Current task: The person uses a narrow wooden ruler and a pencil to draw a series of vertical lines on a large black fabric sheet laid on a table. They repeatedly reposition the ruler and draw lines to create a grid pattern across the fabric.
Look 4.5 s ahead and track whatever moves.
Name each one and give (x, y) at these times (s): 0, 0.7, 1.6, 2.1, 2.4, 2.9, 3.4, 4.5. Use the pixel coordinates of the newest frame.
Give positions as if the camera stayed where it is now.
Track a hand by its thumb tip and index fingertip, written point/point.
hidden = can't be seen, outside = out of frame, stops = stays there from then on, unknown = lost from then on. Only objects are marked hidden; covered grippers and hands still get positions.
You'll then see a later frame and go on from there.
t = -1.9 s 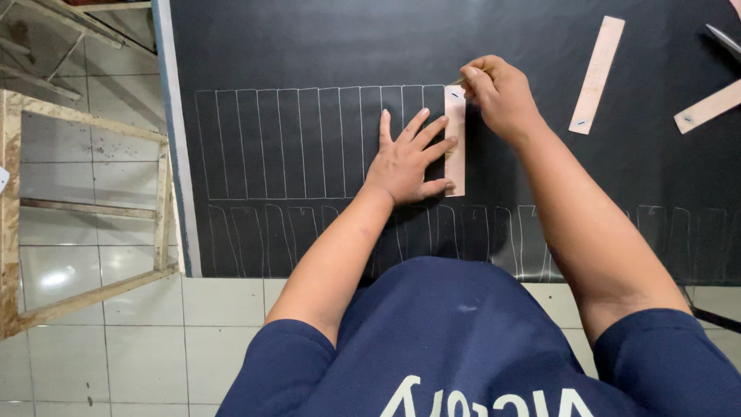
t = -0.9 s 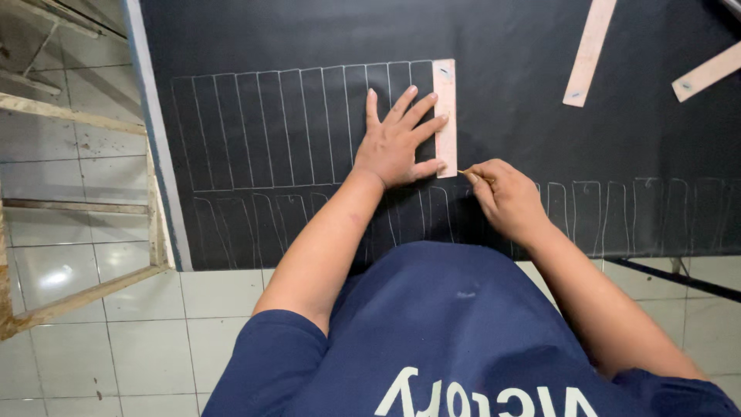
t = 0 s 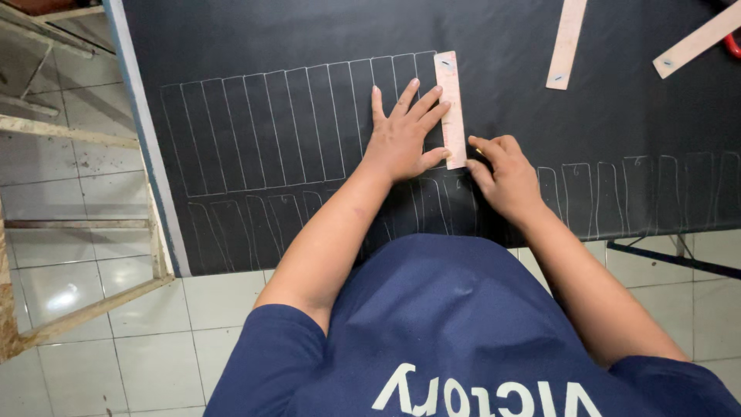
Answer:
narrow pale pink ruler strip: (452, 110) (452, 108) (453, 107) (453, 107) (453, 107) (453, 107) (453, 107) (476, 104)
thin gold marking pencil: (478, 151) (476, 154) (486, 94) (453, 44) (469, 42) (477, 144) (475, 166) (497, 154)
left hand: (446, 155)/(447, 101) (447, 152)/(449, 100) (448, 157)/(451, 102) (449, 158)/(449, 102) (449, 157)/(451, 101) (449, 157)/(450, 101) (447, 155)/(449, 100) (468, 152)/(471, 99)
right hand: (469, 163)/(472, 142) (460, 164)/(468, 141) (489, 80)/(483, 78) (465, 29)/(460, 34) (473, 34)/(475, 33) (482, 145)/(482, 142) (478, 167)/(476, 163) (483, 163)/(490, 142)

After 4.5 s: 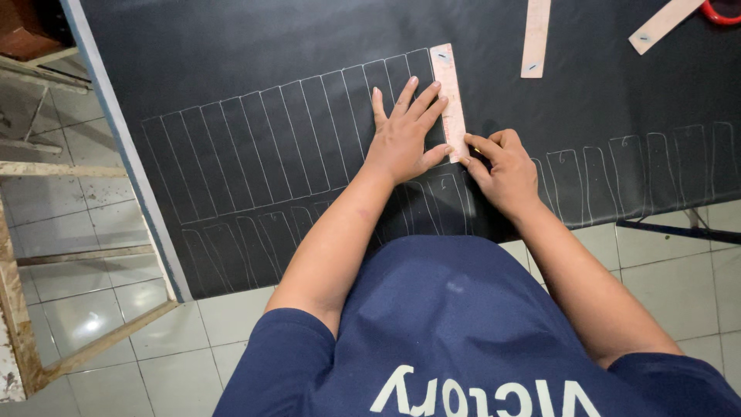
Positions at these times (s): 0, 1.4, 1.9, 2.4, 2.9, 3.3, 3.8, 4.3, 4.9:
narrow pale pink ruler strip: (450, 103) (449, 103) (449, 103) (449, 103) (445, 103) (467, 96) stops
thin gold marking pencil: (477, 149) (445, 38) (461, 38) (481, 159) (485, 159) (497, 140) (497, 144) (498, 147) (508, 126)
left hand: (449, 151)/(444, 99) (449, 152)/(443, 100) (449, 153)/(444, 101) (448, 151)/(443, 97) (446, 150)/(439, 97) (467, 145)/(460, 91) (467, 146)/(460, 94) (469, 148)/(471, 99) (469, 148)/(472, 99)
right hand: (464, 160)/(469, 138) (456, 24)/(448, 30) (463, 30)/(465, 32) (487, 159)/(485, 157) (491, 146)/(486, 152) (482, 152)/(488, 130) (481, 153)/(486, 133) (483, 154)/(490, 134) (512, 92)/(505, 95)

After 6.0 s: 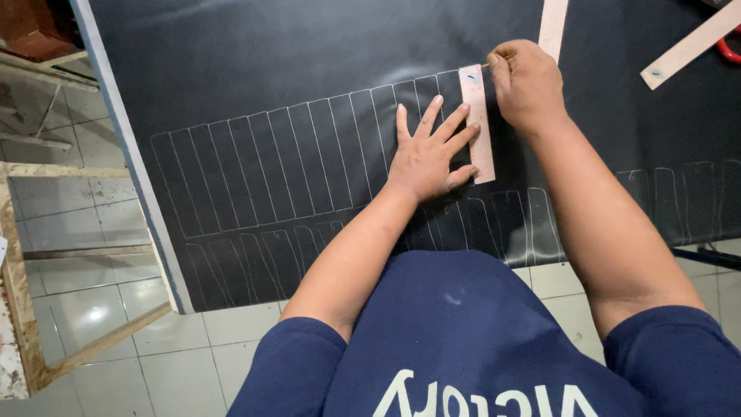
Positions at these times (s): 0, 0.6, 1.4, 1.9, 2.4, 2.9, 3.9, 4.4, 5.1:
thin gold marking pencil: (491, 63) (507, 179) (480, 190) (543, 179) (545, 174) (541, 175) (536, 178) stops
left hand: (474, 172)/(476, 127) (474, 172)/(477, 125) (472, 171)/(474, 124) (369, 134)/(356, 110) (220, 159)/(192, 148) (249, 153)/(233, 137) (324, 145)/(309, 126) (359, 146)/(348, 123) (423, 155)/(417, 122)
right hand: (494, 57)/(497, 58) (514, 181)/(513, 178) (476, 194)/(478, 189) (537, 181)/(540, 176) (541, 180)/(544, 178) (536, 180)/(538, 178) (531, 181)/(533, 178) stops

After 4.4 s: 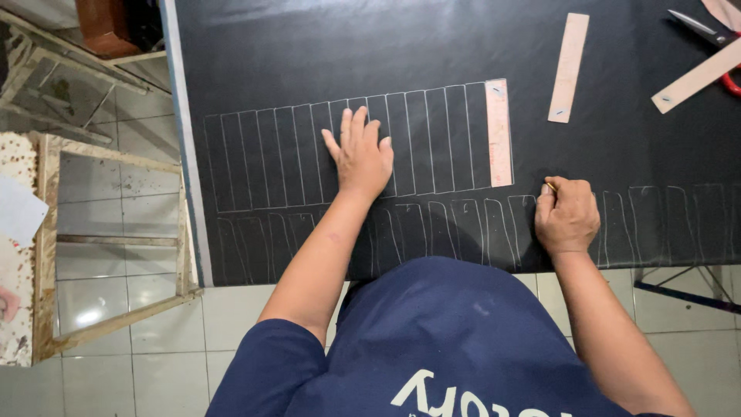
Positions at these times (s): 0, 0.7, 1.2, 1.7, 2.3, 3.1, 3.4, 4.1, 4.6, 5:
narrow pale pink ruler strip: (499, 133) (499, 133) (499, 133) (499, 133) (524, 130) stops
thin gold marking pencil: (551, 186) (549, 186) (547, 184) (546, 188) (540, 169) (542, 172) (542, 172) (552, 163) (541, 82) (521, 74)
left hand: (388, 142)/(381, 121) (448, 153)/(445, 123) (450, 156)/(446, 125) (488, 173)/(487, 138) (513, 172)/(516, 125) (512, 168)/(514, 123) (512, 169)/(514, 124) (511, 172)/(520, 132) stops
right hand: (547, 188)/(549, 185) (544, 189)/(548, 182) (536, 196)/(545, 181) (532, 213)/(544, 173) (536, 175)/(538, 153) (532, 185)/(532, 152) (533, 185)/(533, 152) (543, 174)/(541, 151) (551, 76)/(542, 78) (533, 65)/(524, 68)

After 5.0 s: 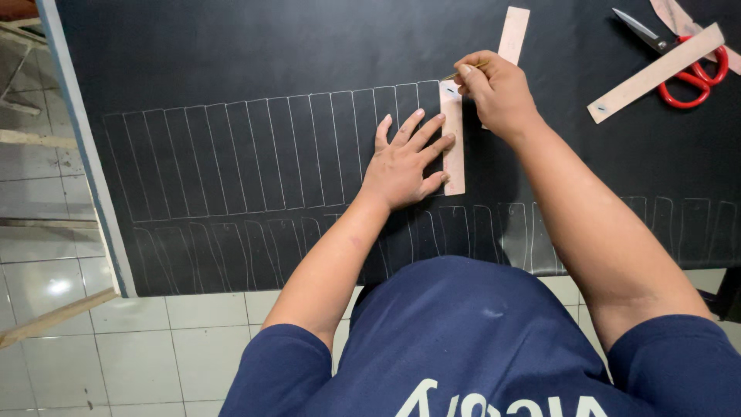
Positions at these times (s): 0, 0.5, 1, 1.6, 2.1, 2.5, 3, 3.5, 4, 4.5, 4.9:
narrow pale pink ruler strip: (453, 137) (453, 137) (453, 137) (455, 135) (475, 135) stops
thin gold marking pencil: (454, 75) (468, 88) (475, 194) (491, 182) (495, 175) (494, 179) (498, 163) (480, 74) (495, 75) (497, 188) (498, 199)
left hand: (445, 178)/(451, 138) (445, 178)/(452, 138) (444, 178)/(452, 138) (448, 177)/(455, 136) (465, 172)/(467, 127) (465, 175)/(467, 126) (466, 180)/(471, 131) (468, 181)/(476, 141) stops
right hand: (465, 67)/(457, 68) (468, 90)/(471, 87) (481, 198)/(477, 192) (494, 175)/(490, 177) (479, 189)/(486, 156) (479, 194)/(485, 155) (498, 162)/(491, 152) (495, 65)/(488, 67) (500, 67)/(501, 68) (505, 194)/(503, 189) (498, 204)/(493, 196)

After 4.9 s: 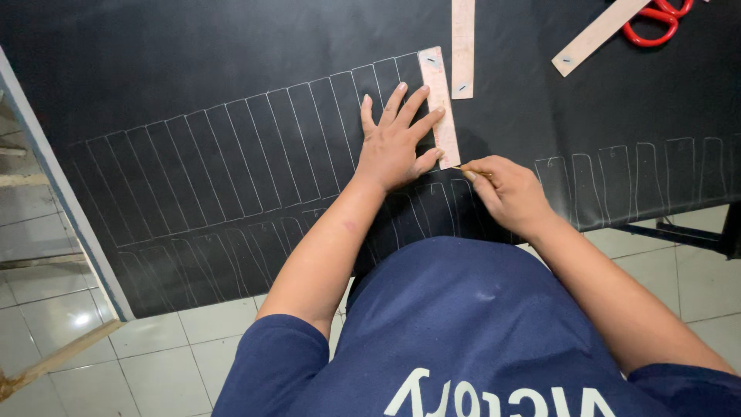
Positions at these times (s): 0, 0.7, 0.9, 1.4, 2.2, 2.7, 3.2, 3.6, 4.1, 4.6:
narrow pale pink ruler strip: (439, 108) (439, 108) (439, 108) (458, 104) stops
thin gold marking pencil: (471, 171) (484, 137) (487, 127) (496, 102) (492, 120) (490, 130) (482, 67) (461, 37) (476, 69) (493, 158)
narrow pale pink ruler strip: (463, 38) (463, 38) (463, 30) (534, 20) stops
left hand: (440, 155)/(442, 111) (439, 156)/(441, 111) (439, 156)/(441, 111) (455, 153)/(458, 103) stops
right hand: (471, 176)/(466, 168) (486, 85)/(486, 59) (461, 100)/(454, 82) (487, 111)/(491, 90) (479, 143)/(477, 114) (479, 144)/(476, 112) (492, 55)/(488, 54) (466, 28)/(460, 34) (478, 66)/(479, 66) (498, 160)/(496, 156)

